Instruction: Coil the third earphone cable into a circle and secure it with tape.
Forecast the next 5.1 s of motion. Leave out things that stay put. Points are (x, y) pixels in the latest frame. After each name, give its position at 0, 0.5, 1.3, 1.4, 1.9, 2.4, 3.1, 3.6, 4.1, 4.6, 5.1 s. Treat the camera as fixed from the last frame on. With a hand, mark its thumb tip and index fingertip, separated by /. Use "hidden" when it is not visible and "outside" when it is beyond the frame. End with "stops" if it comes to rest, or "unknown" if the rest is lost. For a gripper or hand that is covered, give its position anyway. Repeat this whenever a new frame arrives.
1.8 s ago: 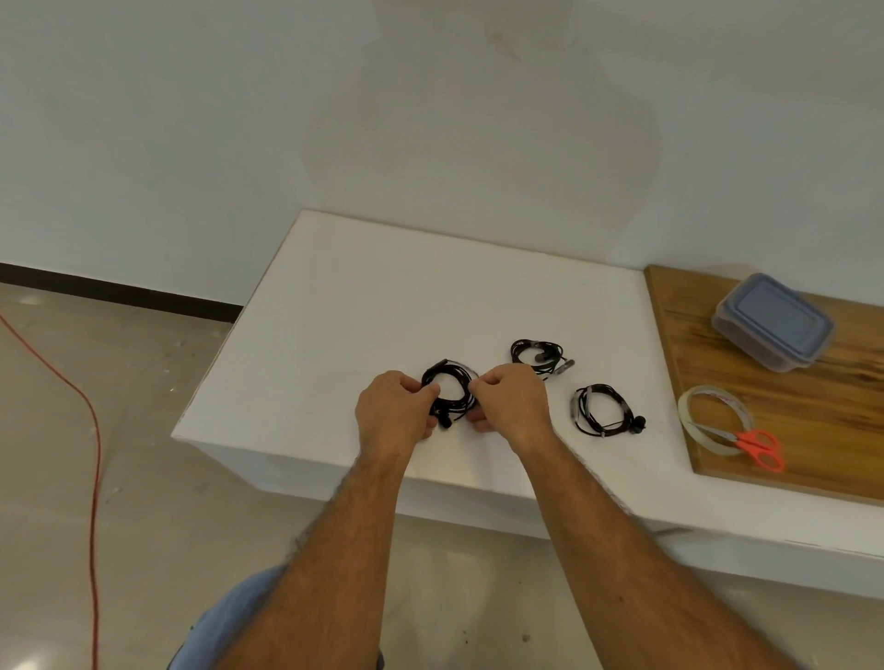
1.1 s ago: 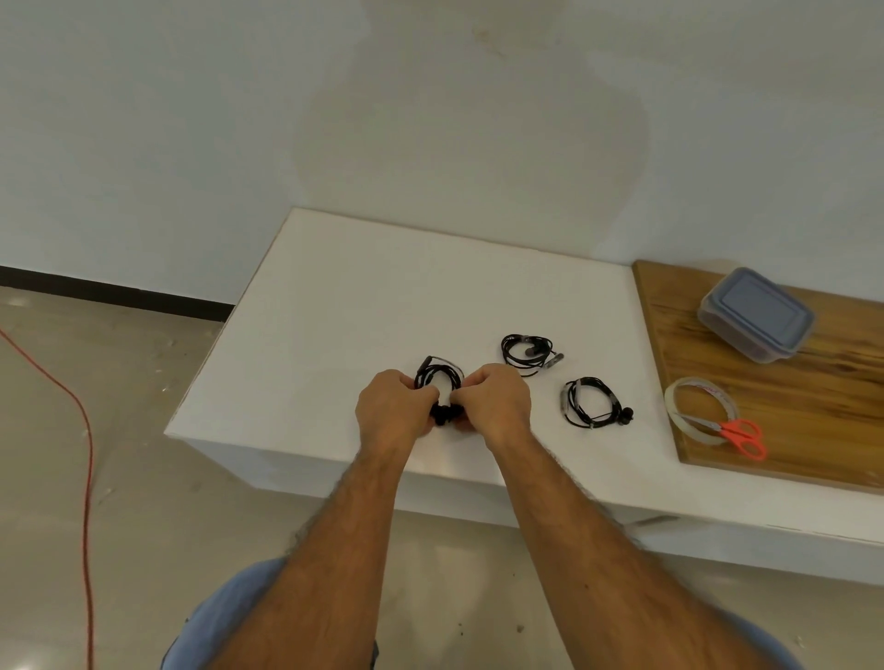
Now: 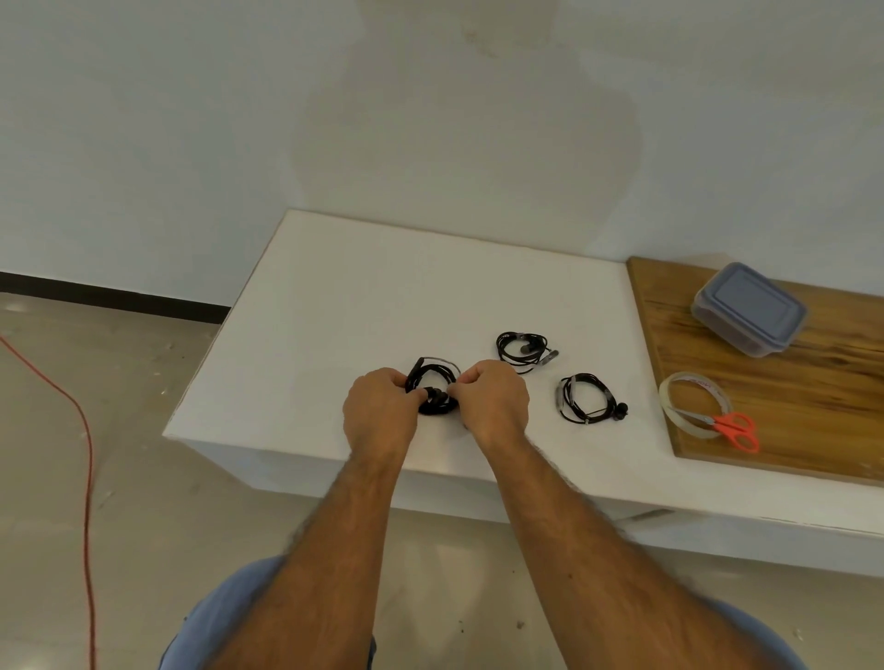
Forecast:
orange-handled scissors: (725, 426) (725, 426) (725, 426) (725, 426) (724, 426) (723, 426) (719, 424) (718, 424) (713, 428) (710, 427) (734, 410)
clear tape roll: (695, 405) (695, 405) (695, 405) (695, 405) (695, 405) (695, 405) (722, 398) (734, 392) (725, 405) stops
left hand: (424, 385)/(413, 386) (414, 370)/(401, 361) (406, 363)/(399, 357) (413, 361)/(408, 357) (556, 422)/(551, 418) (668, 421)/(647, 392) (688, 416)/(669, 405) (720, 407)/(688, 371) (679, 418)/(679, 391) (681, 412)/(684, 397) (685, 401)/(681, 407)
right hand: (453, 385)/(453, 386) (457, 372)/(457, 381) (485, 379)/(482, 400) (489, 382)/(488, 403) (696, 397)/(685, 391) (735, 425)/(729, 409) (724, 429)/(715, 413) (722, 429)/(715, 430) (716, 440)/(708, 430) (703, 441)/(703, 431) (721, 429)/(727, 408)

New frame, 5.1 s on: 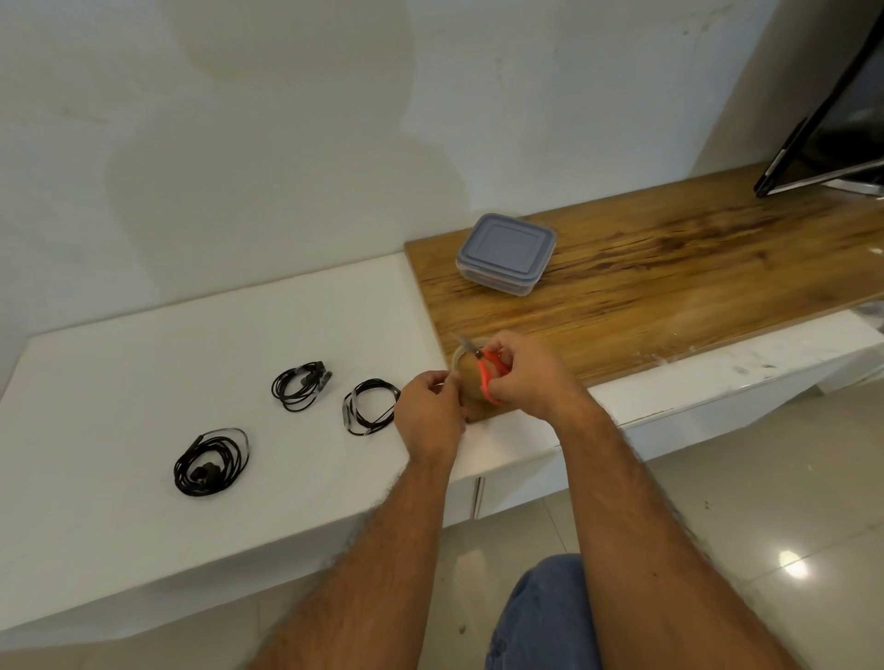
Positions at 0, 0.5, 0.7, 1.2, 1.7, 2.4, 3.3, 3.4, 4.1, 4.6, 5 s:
orange-handled scissors: (485, 362) (493, 370) (492, 366) (482, 367) (492, 372) (478, 448) (461, 429) (462, 427) (475, 402) (472, 384) (473, 370)
left hand: (452, 370)/(456, 375) (436, 375)/(448, 376) (423, 384)/(436, 379) (399, 416)/(411, 408) (383, 404)/(399, 402) (399, 401)/(408, 397) (399, 407)/(409, 406) (399, 407)/(408, 406) (403, 395)/(412, 394) (398, 390)/(407, 388) (399, 386)/(409, 382)
right hand: (481, 385)/(479, 363) (496, 397)/(491, 366) (491, 391)/(491, 360) (470, 383)/(483, 360) (481, 389)/(492, 369) (463, 427)/(461, 462) (447, 423)/(446, 438) (448, 424)/(447, 437) (467, 418)/(484, 418) (476, 399)/(493, 383) (484, 384)/(494, 368)

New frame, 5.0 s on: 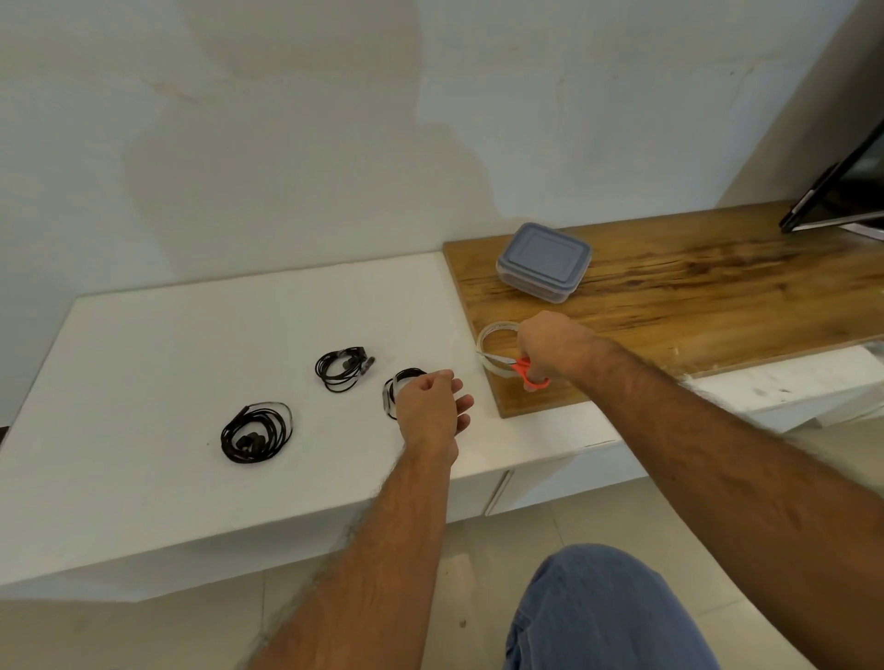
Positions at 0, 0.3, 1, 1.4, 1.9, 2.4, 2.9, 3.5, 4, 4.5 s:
orange-handled scissors: (521, 366) (516, 361) (499, 356) (524, 360) stops
left hand: (445, 375)/(454, 373) (438, 372)/(448, 373) (418, 368)/(427, 368) (390, 382)/(400, 382) (273, 473)/(288, 469) (247, 486)/(255, 486) (217, 481)/(221, 467) (266, 448)/(257, 442) (271, 441)/(261, 439) (258, 440)/(260, 443)
right hand: (523, 381)/(532, 368) (525, 357)/(527, 353) (520, 363)/(520, 351) (529, 351)/(525, 342) (334, 471)/(335, 476) (304, 460)/(300, 476) (343, 413)/(339, 426) (355, 407)/(353, 420) stops

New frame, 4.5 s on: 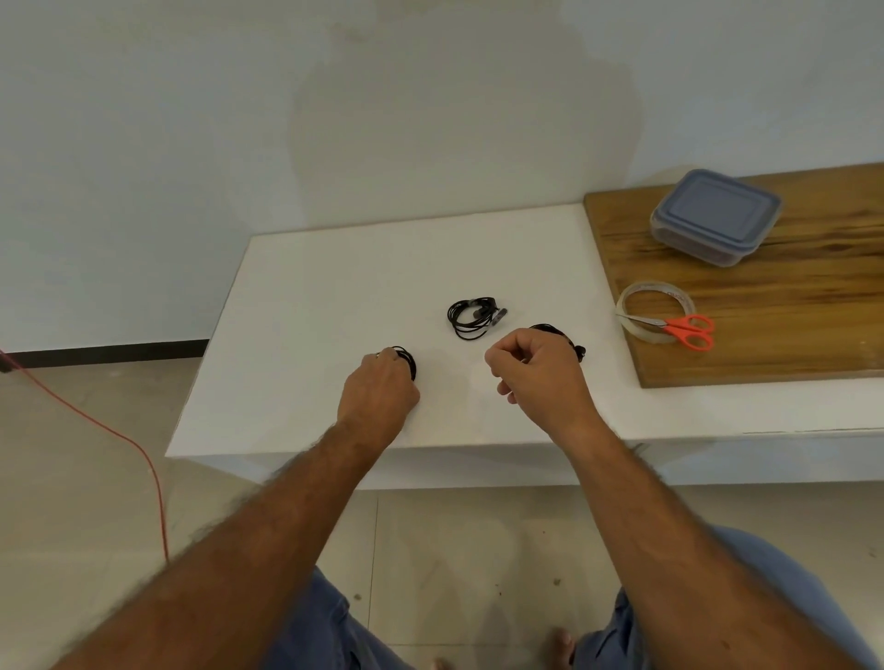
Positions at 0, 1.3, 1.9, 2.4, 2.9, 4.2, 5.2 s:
black coiled earphones: (403, 363) (480, 411) (454, 646) hidden hidden hidden hidden
left hand: (396, 374)/(396, 378) (479, 380)/(488, 400) (333, 522)/outside unknown
right hand: (494, 357)/(493, 367) (492, 311)/(482, 322) (353, 193)/(337, 250) unknown

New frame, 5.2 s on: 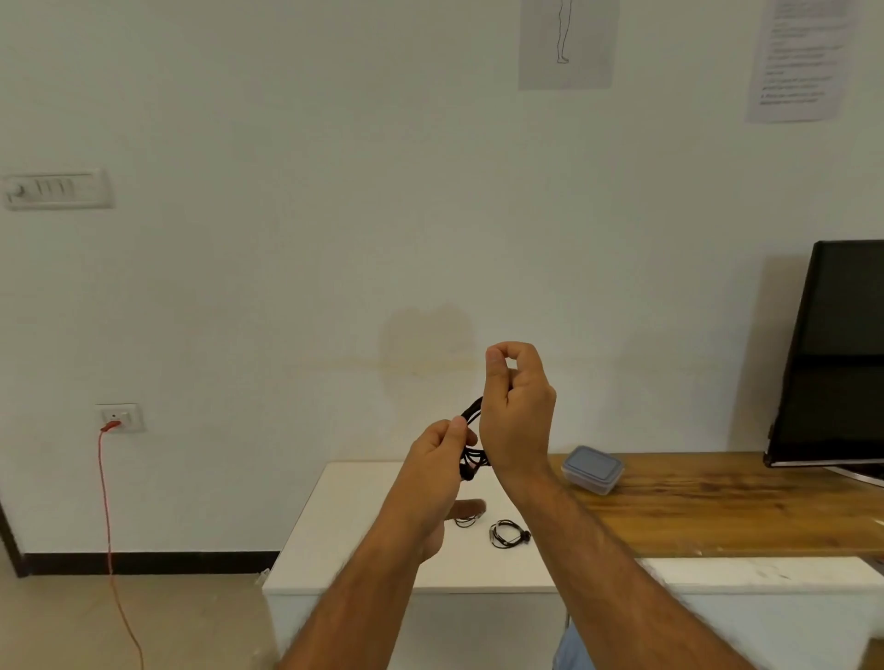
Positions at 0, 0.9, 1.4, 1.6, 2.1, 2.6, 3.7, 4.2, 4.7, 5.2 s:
black coiled earphones: (472, 442) (458, 419) (451, 419) (453, 421) (461, 423) (461, 410) (474, 411) (475, 414) (480, 414) (476, 420)
left hand: (453, 414)/(480, 435) (431, 401)/(460, 393) (424, 404)/(443, 395) (424, 401)/(451, 398) (438, 398)/(467, 394) (438, 379)/(459, 394) (459, 373)/(476, 389) (460, 374)/(479, 389) (464, 372)/(477, 396) (466, 379)/(480, 397)
right hand: (496, 351)/(489, 355) (486, 342)/(478, 348) (480, 341)/(472, 346) (478, 349)/(470, 355) (489, 343)/(481, 351) (489, 350)/(480, 355) (471, 384)/(490, 380) (468, 383)/(486, 371) stops

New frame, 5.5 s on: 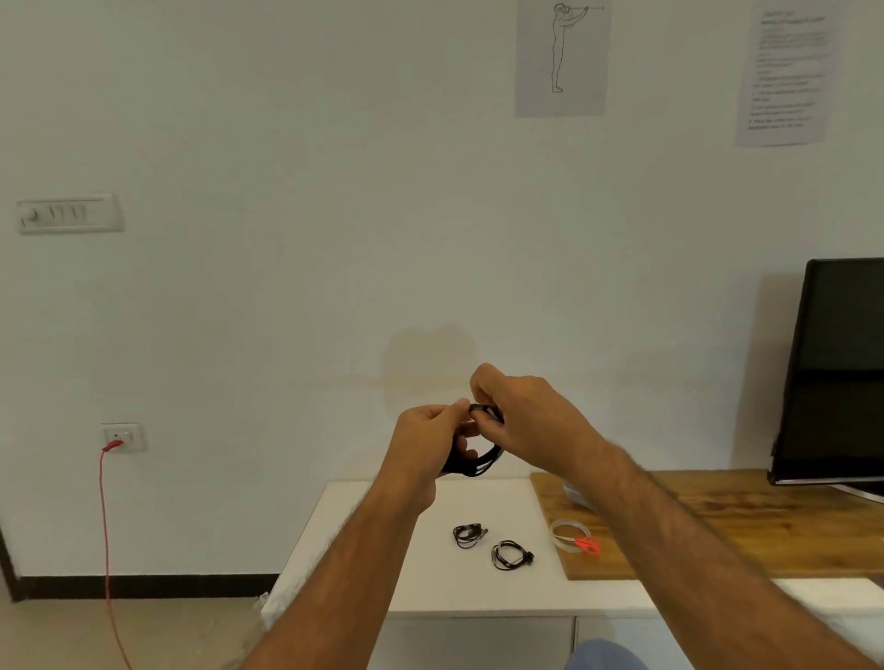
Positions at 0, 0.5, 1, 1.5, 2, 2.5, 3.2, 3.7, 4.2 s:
small piece of clear tape: hidden hidden (487, 408) (491, 400) (487, 395) (481, 394) (473, 392) hidden hidden
left hand: (462, 399)/(479, 421) (462, 401)/(474, 401) (475, 403)/(488, 401) (478, 400)/(494, 398) (470, 392)/(485, 390) (470, 387)/(486, 387) (463, 390)/(475, 394) (445, 405)/(452, 406) (447, 407)/(456, 406)
right hand: (474, 404)/(484, 398) (471, 412)/(486, 393) (492, 385)/(493, 404) (481, 408)/(480, 426) (477, 401)/(472, 420) (475, 405)/(465, 423) (473, 381)/(461, 396) (467, 430)/(455, 423) (462, 411)/(461, 420)

